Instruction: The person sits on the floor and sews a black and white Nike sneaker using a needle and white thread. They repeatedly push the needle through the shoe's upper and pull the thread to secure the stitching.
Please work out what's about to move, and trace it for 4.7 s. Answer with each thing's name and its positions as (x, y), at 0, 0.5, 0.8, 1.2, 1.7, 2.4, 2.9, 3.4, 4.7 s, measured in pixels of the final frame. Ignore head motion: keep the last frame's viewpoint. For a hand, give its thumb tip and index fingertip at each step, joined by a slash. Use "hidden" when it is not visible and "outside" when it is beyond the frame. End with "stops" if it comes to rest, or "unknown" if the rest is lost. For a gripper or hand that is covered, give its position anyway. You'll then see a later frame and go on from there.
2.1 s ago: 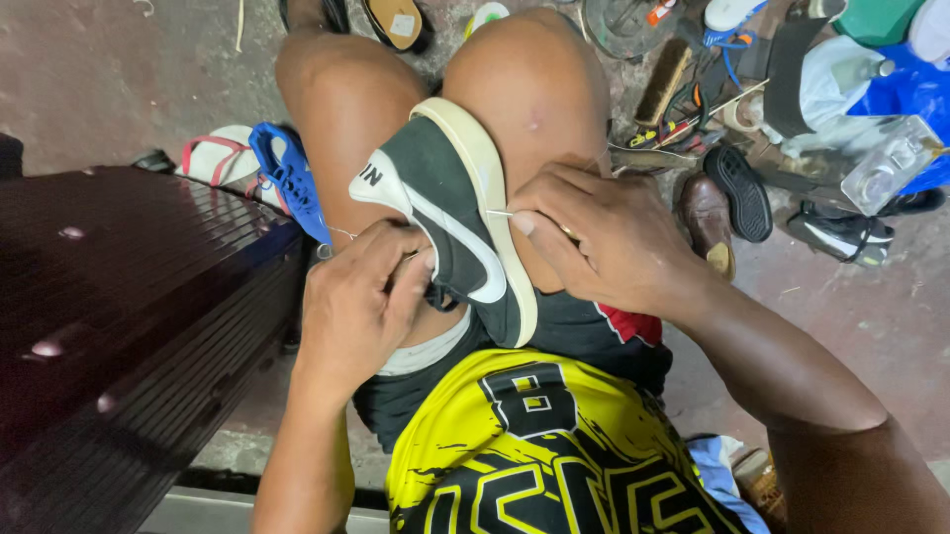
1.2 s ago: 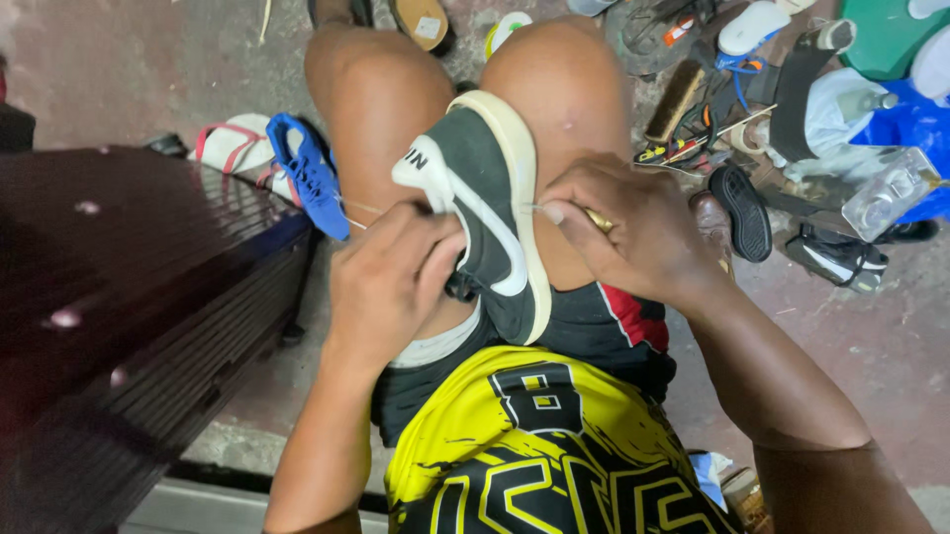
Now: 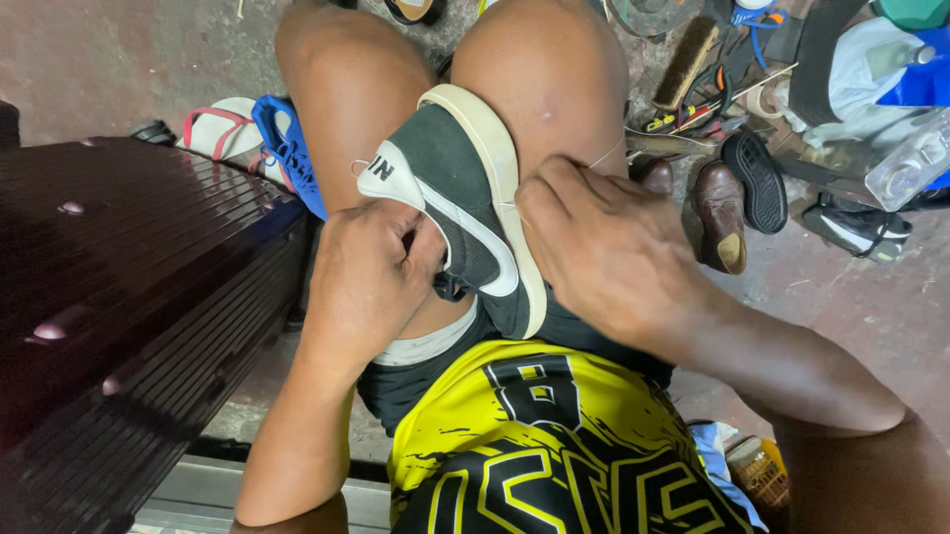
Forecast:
black and white Nike sneaker: (460, 205) (456, 209) (453, 208) (447, 206) (452, 211) (440, 207) (475, 223) (489, 223) (443, 204)
sewing awl with brass-colored handle: (520, 205) (512, 202) (516, 199) (521, 196) (563, 196) (525, 164) hidden hidden (523, 229)
white sewing thread: (361, 166) (351, 183) (349, 192) (349, 188) (354, 190) (343, 171) (291, 237) (379, 249) (514, 225)
left hand: (436, 223)/(416, 240) (431, 225)/(414, 238) (436, 216)/(420, 224) (428, 222)/(415, 224) (430, 231)/(411, 240) (429, 231)/(386, 263) (130, 249)/(120, 277) (349, 261)/(325, 259) (465, 228)/(460, 217)
right hand: (531, 227)/(539, 215) (494, 224)/(558, 217) (496, 212)/(567, 206) (515, 217)/(556, 210) (518, 227)/(526, 213) (479, 176)/(441, 105) (528, 201)/(520, 109) (556, 197)/(551, 99) (548, 245)/(522, 217)

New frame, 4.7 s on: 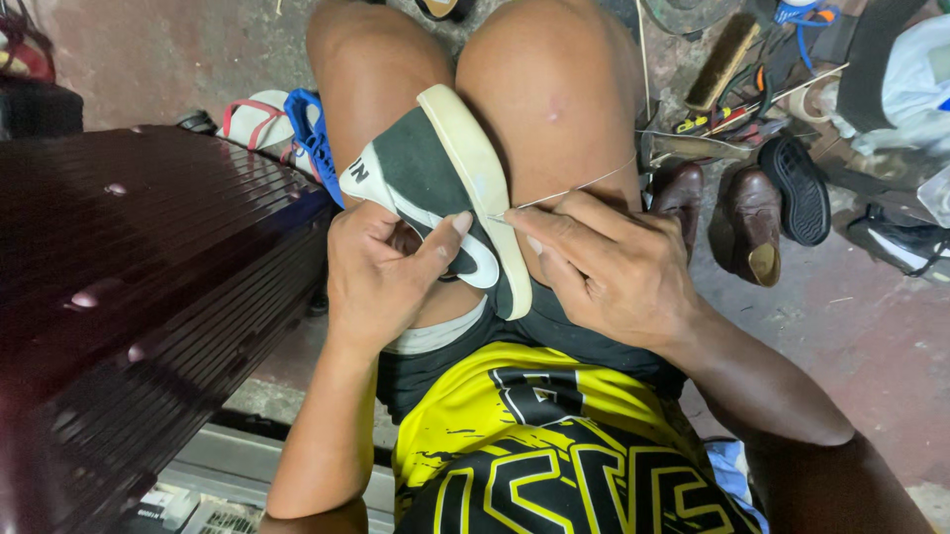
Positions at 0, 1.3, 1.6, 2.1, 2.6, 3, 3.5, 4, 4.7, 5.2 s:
black and white Nike sneaker: (441, 196) (449, 206) (450, 190) (438, 189) (438, 189) (439, 186) (440, 192) (439, 189) (530, 173) (568, 172)
sewing awl with brass-colored handle: (520, 224) (541, 171) (536, 151) (510, 213) (504, 213) (493, 204) (492, 211) (545, 208) (628, 202) (656, 200)
white sewing thread: (572, 188) (572, 188) (572, 188) (572, 188) (572, 188) (572, 188) (572, 188) (572, 188) (344, 230) (363, 238)
left hand: (463, 221)/(458, 210) (454, 194)/(460, 185) (458, 182)/(461, 174) (451, 229)/(446, 215) (460, 229)/(452, 212) (457, 225)/(449, 223) (458, 224)/(445, 228) (441, 229)/(434, 220) (221, 231)/(242, 248) (441, 218)/(451, 198)
right hand: (546, 241)/(517, 212) (487, 169)/(487, 126) (486, 155)/(482, 108) (545, 236)/(514, 203) (542, 250)/(510, 208) (528, 237)/(507, 207) (532, 248)/(515, 217) (505, 228)/(511, 207) (593, 196)/(593, 182) (620, 200)/(629, 190)

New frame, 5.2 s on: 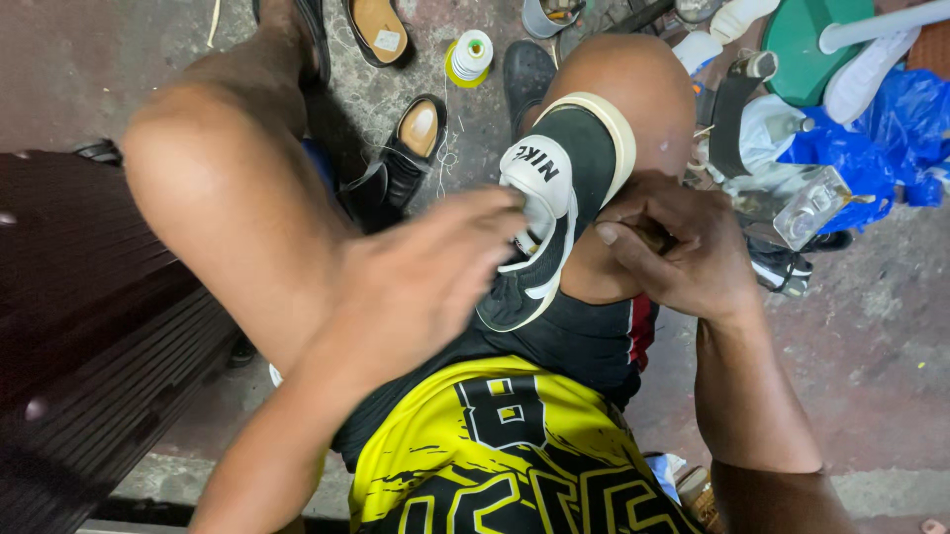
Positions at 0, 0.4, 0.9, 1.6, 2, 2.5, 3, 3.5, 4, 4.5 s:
black and white Nike sneaker: (561, 205) (512, 222) (473, 236) (467, 228) (462, 226) (459, 221) (457, 213) (461, 186) (461, 186) (473, 184)
sewing awl with brass-colored handle: (638, 230) (602, 238) (525, 236) (508, 227) (505, 227) (532, 227) (558, 228) (583, 228) (574, 224) (540, 220)
white sewing thread: (404, 260) (428, 272) hidden hidden hidden hidden (526, 203) (539, 212) (564, 202) (543, 225)
left hand: (467, 242)/(477, 223) (354, 271)/(383, 290) (446, 246)/(451, 225) (437, 250)/(430, 270) (437, 248)/(433, 271) (436, 244)/(427, 259) (438, 232)/(426, 245) (536, 271)/(522, 243) (564, 247)/(563, 230) (492, 232)/(490, 194)
right hand: (608, 230)/(615, 222) (565, 237)/(573, 230) (521, 246)/(531, 232) (518, 242)/(519, 232) (518, 242)/(519, 232) (507, 240)/(522, 235) (513, 240)/(585, 220) (585, 232)/(625, 231) (583, 238)/(635, 234) (537, 230)/(551, 215)

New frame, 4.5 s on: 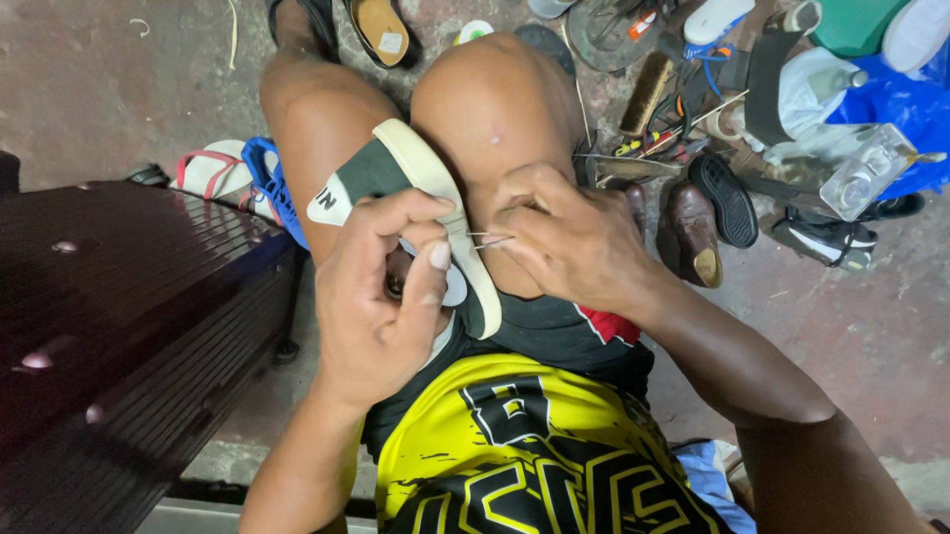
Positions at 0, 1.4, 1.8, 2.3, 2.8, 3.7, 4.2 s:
black and white Nike sneaker: (408, 211) (395, 217) (393, 229) (401, 227) (407, 241) (399, 229) (414, 226)
sewing awl with brass-colored handle: (493, 234) (458, 271) (504, 262) (553, 253) (545, 259) (489, 257) (525, 260)
white sewing thread: (482, 243) (440, 277) (584, 207) (493, 230) (489, 239) (313, 262) (465, 237)
left hand: (432, 256)/(425, 219) (495, 286)/(425, 166) (492, 301)/(431, 172) (499, 278)/(415, 147) (342, 264)/(346, 251) (263, 244)/(248, 244) (405, 262)/(386, 270)
right hand: (492, 243)/(502, 229) (460, 270)/(464, 262) (860, 115)/(865, 93) (585, 251)/(571, 214) (521, 273)/(515, 208) (434, 269)/(457, 190) (467, 315)/(504, 187)

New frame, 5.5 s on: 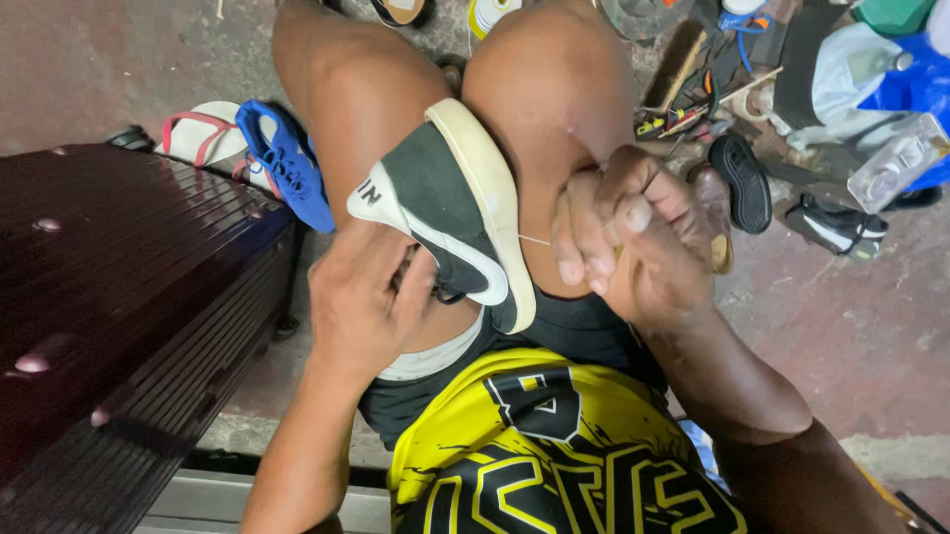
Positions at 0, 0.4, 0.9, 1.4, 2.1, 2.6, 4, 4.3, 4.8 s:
black and white Nike sneaker: (450, 211) (448, 210) (448, 215) (456, 238) (458, 220) (455, 213) (462, 232) (464, 237) (451, 228)
sewing awl with brass-colored handle: (631, 215) (585, 191) (617, 234) (604, 272) (526, 230) (505, 216) (569, 235) (575, 234) (542, 240)
white sewing thread: (534, 240) (502, 231) (528, 225) (405, 276) (598, 196) (598, 196) (361, 267) (393, 269) (419, 258)
left hand: (428, 254)/(416, 236) (434, 247)/(404, 250) (402, 241)/(399, 229) (417, 281)/(389, 243) (474, 245)/(448, 267) (473, 242)/(435, 288) (386, 279)/(348, 216) (381, 279)/(372, 278) (410, 249)/(413, 256)
right hand: (639, 211)/(618, 235) (556, 211)/(571, 240) (631, 178)/(610, 204) (583, 260)/(570, 230) (558, 256)/(529, 221) (548, 237)/(528, 220) (526, 235)/(537, 228) (526, 235)/(542, 230) (520, 252)/(528, 232)

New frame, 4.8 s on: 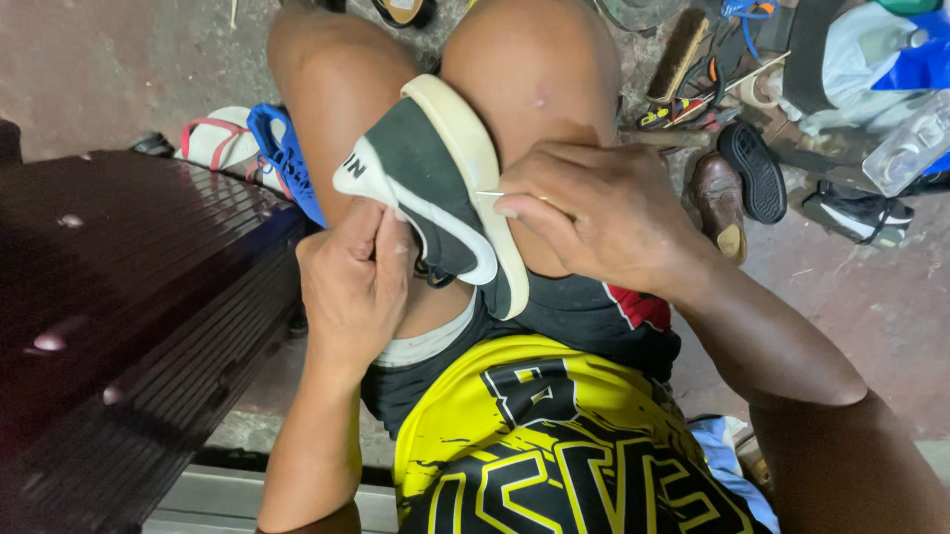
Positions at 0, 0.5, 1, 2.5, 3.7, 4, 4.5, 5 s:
black and white Nike sneaker: (438, 193) (444, 182) (426, 193) (446, 174) (446, 174) (446, 174) (440, 169) (426, 177)
sewing awl with brass-colored handle: (527, 200) (505, 187) (490, 190) (568, 205) (568, 197) (607, 213) hidden hidden
white sewing thread: (398, 212) hidden hidden (543, 173) (512, 197) (540, 223) (546, 180) (726, 159)
left hand: (396, 213)/(401, 222) (412, 213)/(404, 227) (410, 215)/(396, 224) (529, 214)/(532, 202) (429, 214)/(406, 185) (447, 230)/(446, 155) (554, 271)/(465, 130) (545, 267)/(451, 117)
right hand: (505, 213)/(513, 193) (509, 203)/(531, 194) (479, 208)/(534, 197) (584, 225)/(594, 184) (529, 209)/(545, 196) (574, 234)/(577, 244) (645, 135)/(669, 141) (846, 167)/(868, 110)

